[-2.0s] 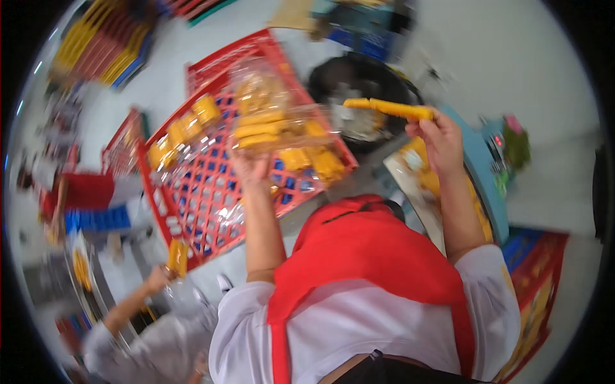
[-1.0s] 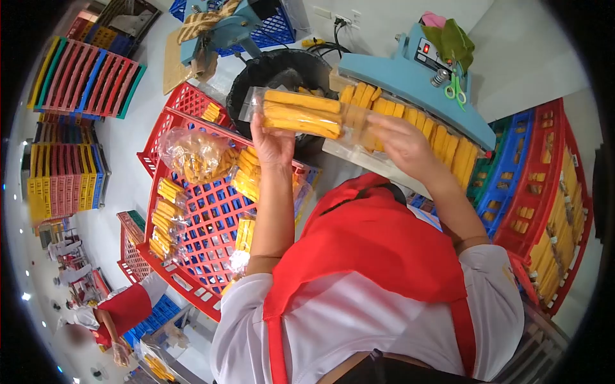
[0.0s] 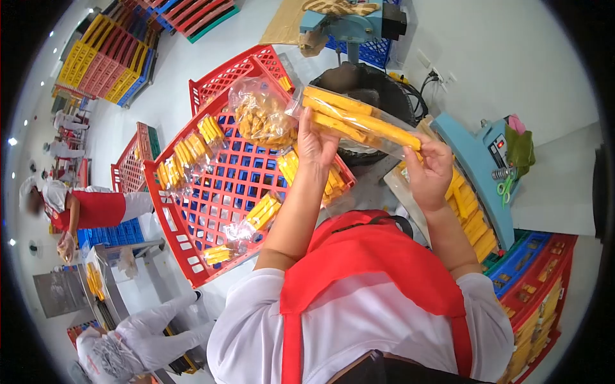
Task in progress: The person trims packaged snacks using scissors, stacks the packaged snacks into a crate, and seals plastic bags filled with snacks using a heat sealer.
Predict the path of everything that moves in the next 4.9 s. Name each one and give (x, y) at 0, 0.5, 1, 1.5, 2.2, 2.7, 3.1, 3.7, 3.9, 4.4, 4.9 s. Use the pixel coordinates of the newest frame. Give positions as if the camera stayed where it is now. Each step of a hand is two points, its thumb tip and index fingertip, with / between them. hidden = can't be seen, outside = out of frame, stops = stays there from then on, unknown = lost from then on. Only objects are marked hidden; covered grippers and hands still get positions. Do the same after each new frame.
clear bag of yellow snack sticks: (341, 117) (337, 107) (341, 109) (340, 113) (341, 123) (369, 127) (365, 130) (380, 136) (386, 140) (396, 146) (388, 132)
long yellow snack stick: (382, 130) (383, 132) (409, 130) (410, 138) (412, 145) (427, 139) (420, 148) (397, 120) (398, 120) hidden hidden
left hand: (307, 108)/(319, 95) (300, 98)/(313, 84) (304, 102)/(314, 84) (301, 110)/(309, 81) (313, 120)/(320, 95) (342, 122)/(352, 100) (334, 119)/(348, 101) (347, 114)/(349, 91) (356, 119)/(354, 90) (357, 112)/(370, 105) (355, 113)/(365, 107)
right hand: (406, 151)/(416, 146) (408, 158)/(416, 145) (432, 156)/(438, 147) (441, 166)/(441, 157) (443, 172)/(449, 160) (453, 167)/(457, 159) (429, 189)/(448, 165) (417, 177)/(428, 147) (418, 184)/(428, 150) (427, 197)/(432, 160) (513, 180)/(513, 175)

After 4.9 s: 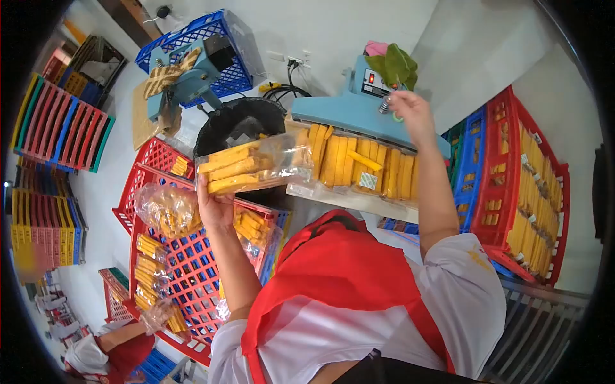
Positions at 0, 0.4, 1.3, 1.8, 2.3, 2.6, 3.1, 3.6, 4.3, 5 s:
clear bag of yellow snack sticks: (242, 166) (227, 172) (224, 195) (226, 191) (224, 191) (219, 197) (217, 198) (184, 206) (199, 199) (215, 192)
yellow snack stick: (365, 161) (365, 161) (365, 161) (365, 161) (365, 161) (365, 161) (365, 161) (365, 161) (365, 161) (348, 151)
green-handled scissors: (398, 112) (404, 94) (303, 195) (288, 194) (277, 199) (271, 206) (266, 209) (339, 188) (393, 145) hidden
left hand: (204, 176)/(211, 162) (192, 181)/(183, 162) (189, 197)/(181, 173) (190, 193)/(186, 175) (190, 196)/(187, 177) (188, 206)/(177, 183) (184, 210)/(172, 186) (153, 224)/(156, 197) unknown
right hand: (390, 104)/(389, 100) (398, 103)/(407, 94) (329, 220)/(294, 188) (313, 218)/(286, 192) (309, 220)/(278, 204) (294, 213)/(270, 205) (294, 216)/(268, 209) (350, 189)/(338, 172) (388, 156)/(396, 137) (352, 156)/(348, 146)

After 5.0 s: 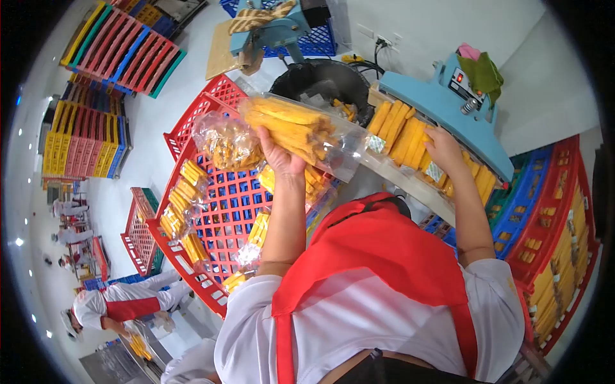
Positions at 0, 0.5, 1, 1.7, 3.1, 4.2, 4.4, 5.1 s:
clear bag of yellow snack sticks: (291, 129) (289, 117) (289, 89) (286, 100) (214, 176) (227, 227) (238, 225) (259, 207)
yellow snack stick: (425, 137) (408, 133) (373, 88) (379, 100) (330, 125) (321, 185) (309, 191) hidden
left hand: (258, 128)/(272, 108) (252, 118)/(267, 98) (255, 101)/(265, 77) (280, 137)/(277, 90) (187, 174)/(211, 129) (215, 206)/(214, 158) (232, 196)/(243, 157) (239, 170)/(258, 153)
right hand: (428, 143)/(427, 132) (432, 127)/(430, 118) (393, 105)/(399, 94) (406, 112)/(405, 99) (354, 133)/(355, 120) (350, 188)/(333, 173) (336, 198)/(322, 183) (317, 179)/(331, 186)

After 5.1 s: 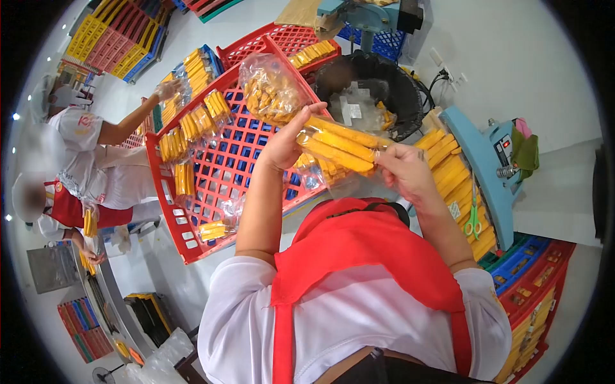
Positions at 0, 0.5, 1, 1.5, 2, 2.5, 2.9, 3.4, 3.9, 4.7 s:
clear bag of yellow snack sticks: (341, 146) (352, 136) (333, 143) (351, 138) (331, 158) (295, 191) (259, 172) (285, 150) stops
clear bag of yellow snack sticks: (257, 190) (257, 190) (257, 190) (257, 190) (257, 190) (257, 190) (257, 190) (257, 190) (265, 185) (223, 172)
left hand: (305, 108)/(325, 105) (330, 129)/(329, 98) (320, 129)/(331, 124) (365, 129)/(382, 126) (342, 162)/(354, 134) (317, 198)/(334, 172) (280, 167)/(279, 155) (305, 158)/(293, 149) (263, 191)/(253, 184) (229, 171)/(229, 167)
right hand: (378, 154)/(386, 168) (384, 145)/(393, 160) (390, 141)/(393, 143) (421, 69)/(423, 65) (402, 105)/(391, 102) (356, 141)/(360, 149) (299, 163)/(310, 174) (310, 183)/(311, 188) (354, 159)/(348, 161) (339, 161)/(336, 157)

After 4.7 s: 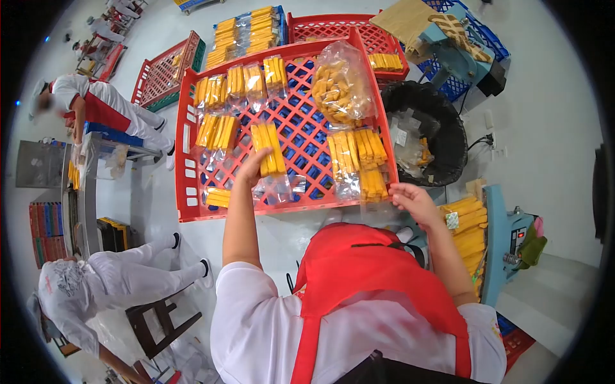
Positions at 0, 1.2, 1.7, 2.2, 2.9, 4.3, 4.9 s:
clear bag of yellow snack sticks: (268, 150) (413, 142) (469, 190) (487, 188) (469, 175) (335, 163) (324, 175)
left hand: (273, 149)/(271, 144) (348, 134)/(363, 109) (398, 128)/(424, 130) (440, 140)/(461, 151) (441, 141)/(425, 121) (312, 170)/(303, 129) (300, 176)/(320, 163)
right hand: (395, 195)/(390, 187) (429, 154)/(395, 135) (441, 171)/(435, 137) (480, 155)/(462, 142) (461, 162)/(450, 146) (445, 225)/(446, 212) (467, 286)/(477, 282)

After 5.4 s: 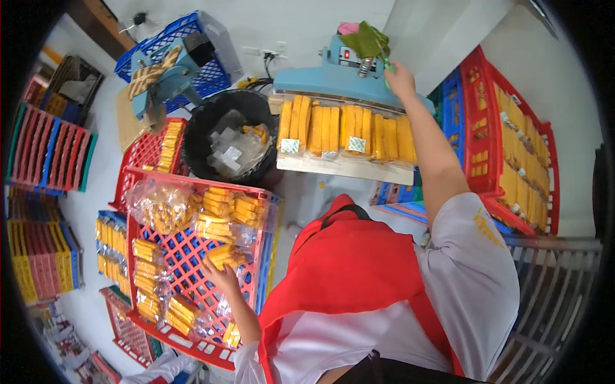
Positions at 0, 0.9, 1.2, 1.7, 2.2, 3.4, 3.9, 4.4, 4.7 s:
labelled pack of yellow snack sticks: (294, 125) (296, 124) (294, 133) (279, 140) (263, 136) (290, 139) (291, 139) (288, 141) (283, 135)
pack of yellow snack sticks: (324, 130) (324, 130) (324, 130) (316, 131) (302, 126) (320, 145) stops
left hand: (224, 263)/(206, 253) (312, 108)/(304, 93) (309, 112)/(298, 99) (288, 133)/(264, 116) (248, 127)/(262, 121) (299, 136)/(269, 114) (302, 135)/(273, 111) (290, 128)/(279, 123) (290, 124)/(290, 120)
right hand: (386, 70)/(390, 63) (374, 109)/(372, 103) (364, 121)/(363, 114) (309, 118)/(329, 105) (308, 106)/(312, 104) (356, 121)/(369, 108) (402, 127)/(414, 117) (405, 143)/(422, 125) (402, 135)/(410, 113)

